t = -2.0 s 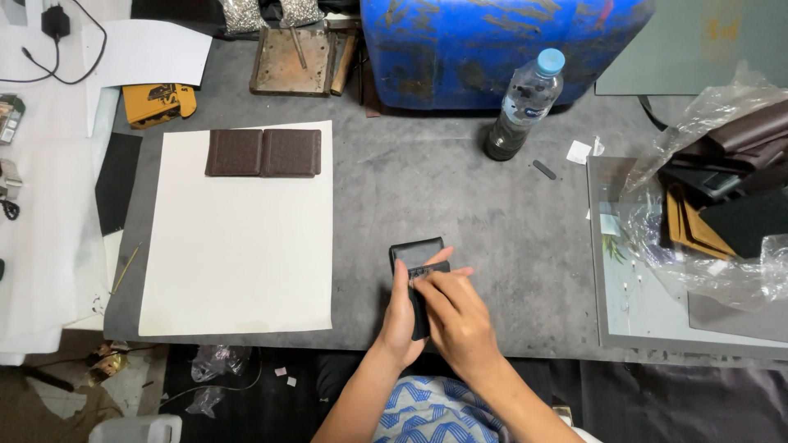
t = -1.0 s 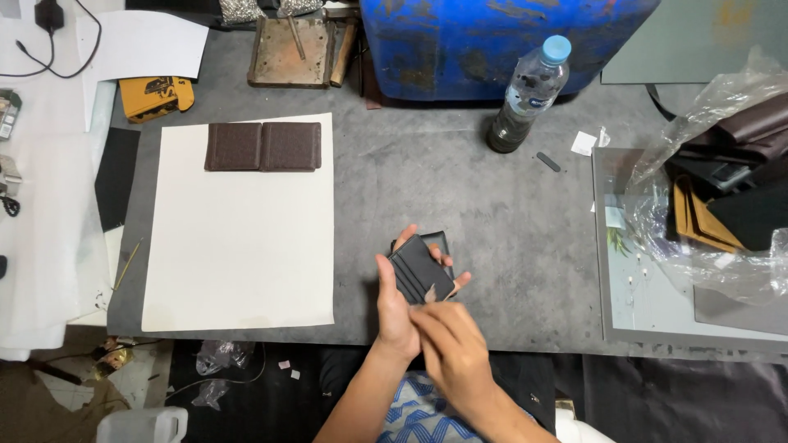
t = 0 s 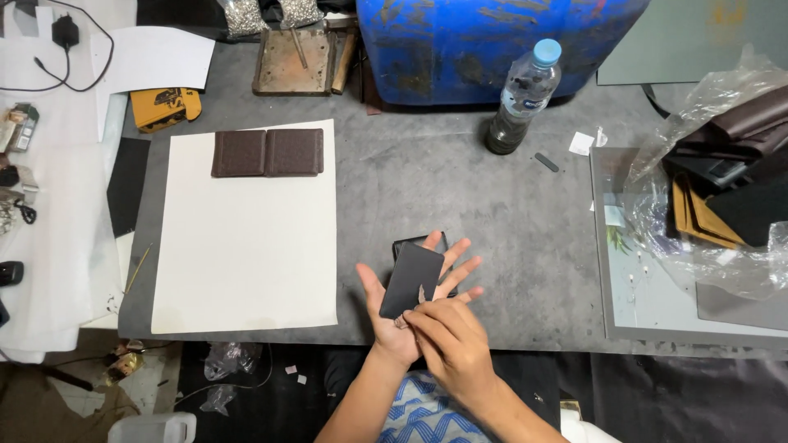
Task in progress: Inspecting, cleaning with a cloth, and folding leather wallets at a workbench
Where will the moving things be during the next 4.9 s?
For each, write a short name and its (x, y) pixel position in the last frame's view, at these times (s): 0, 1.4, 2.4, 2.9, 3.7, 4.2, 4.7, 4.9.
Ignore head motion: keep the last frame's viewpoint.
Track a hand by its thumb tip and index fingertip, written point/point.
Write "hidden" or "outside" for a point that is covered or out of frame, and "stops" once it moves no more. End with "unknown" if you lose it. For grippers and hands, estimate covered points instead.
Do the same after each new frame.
black leather card holder: (411, 282) (448, 276) (462, 287) (519, 276) (471, 284) (462, 290) (453, 268) (443, 272)
black leather bifold wallet: (415, 245) (411, 256) (422, 277) (415, 301) (427, 325) (434, 326) (436, 310) (435, 309)
crumpled brown cloth: (412, 310) (486, 243) stops
left hand: (356, 268)/(440, 234) (403, 266)/(398, 240) (410, 261)/(413, 243) (402, 268)/(443, 249) (418, 294)/(453, 278) (429, 293)/(477, 292) (419, 279)/(460, 277) (422, 283)/(450, 255)
right hand: (417, 321)/(408, 314) (464, 294)/(462, 277) (479, 296)/(464, 270) (540, 272)/(531, 264) (483, 277)/(477, 239) (477, 271)/(464, 239) (474, 281)/(462, 254) (464, 285)/(454, 261)

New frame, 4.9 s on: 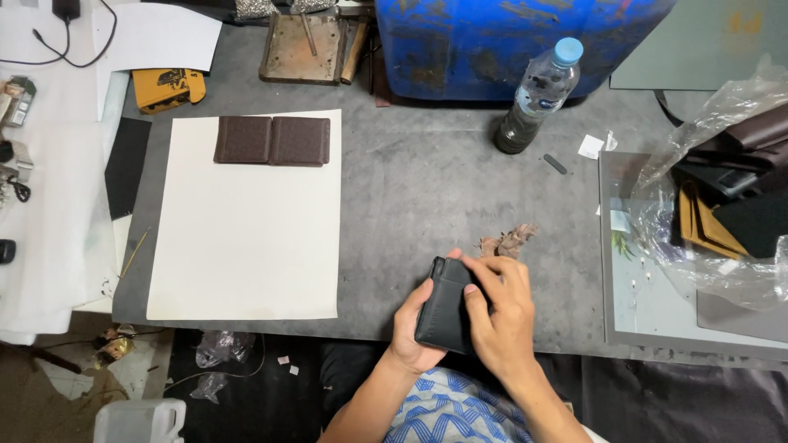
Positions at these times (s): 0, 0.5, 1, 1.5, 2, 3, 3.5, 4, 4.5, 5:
black leather card holder: (452, 269) (440, 266) (454, 275) (446, 267) (426, 239) hidden hidden hidden hidden hidden
black leather bifold wallet: (448, 308) (440, 298) (453, 309) (443, 299) (443, 267) (459, 273) (423, 276) (422, 285) (442, 296) (427, 300)
left hand: (430, 279)/(458, 253) (418, 273)/(442, 244) (432, 282)/(467, 263) (410, 277)/(440, 249) (415, 274)/(425, 245) (375, 274)/(424, 271) (379, 266)/(419, 246) (439, 288)/(404, 237) (431, 297)/(426, 248) (425, 299)/(417, 249)
right hand: (474, 285)/(464, 259) (432, 319)/(458, 259) (436, 351)/(475, 255) (435, 356)/(514, 253) (470, 303)/(460, 283) (523, 284)/(512, 266) (467, 326)/(464, 314) (437, 338)/(447, 287) (481, 315)/(472, 281) (455, 329)/(449, 299)

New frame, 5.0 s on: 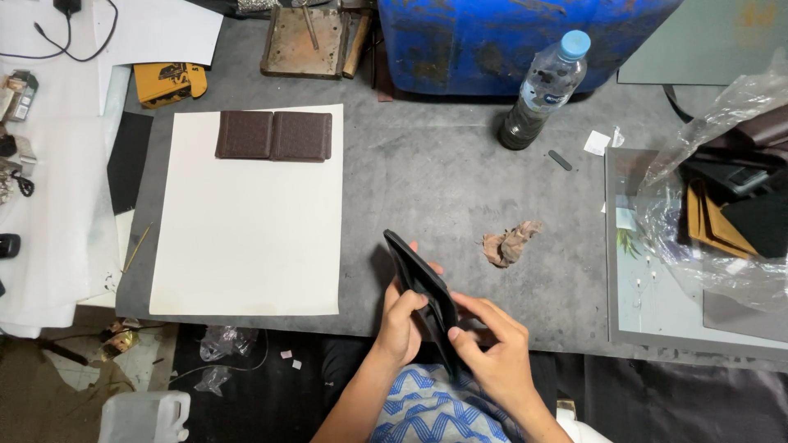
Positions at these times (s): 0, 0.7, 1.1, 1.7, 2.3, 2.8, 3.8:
black leather card holder: hidden hidden (473, 279) (497, 264) (469, 304) (441, 313) hidden
black leather bifold wallet: (427, 298) (427, 287) (474, 315) (470, 280) (441, 292) (436, 283) (444, 275)
left hand: (425, 297)/(417, 246) (430, 293)/(416, 248) (414, 280)/(434, 293) (439, 285)/(436, 259) (410, 268)/(420, 250) (418, 270)/(430, 262) (426, 279)/(415, 253)
right hand: (455, 327)/(449, 297) (436, 341)/(447, 284) (512, 293)/(499, 269) (495, 296)/(518, 286) (454, 319)/(453, 292) (457, 311)/(443, 304) (468, 290)/(461, 277)

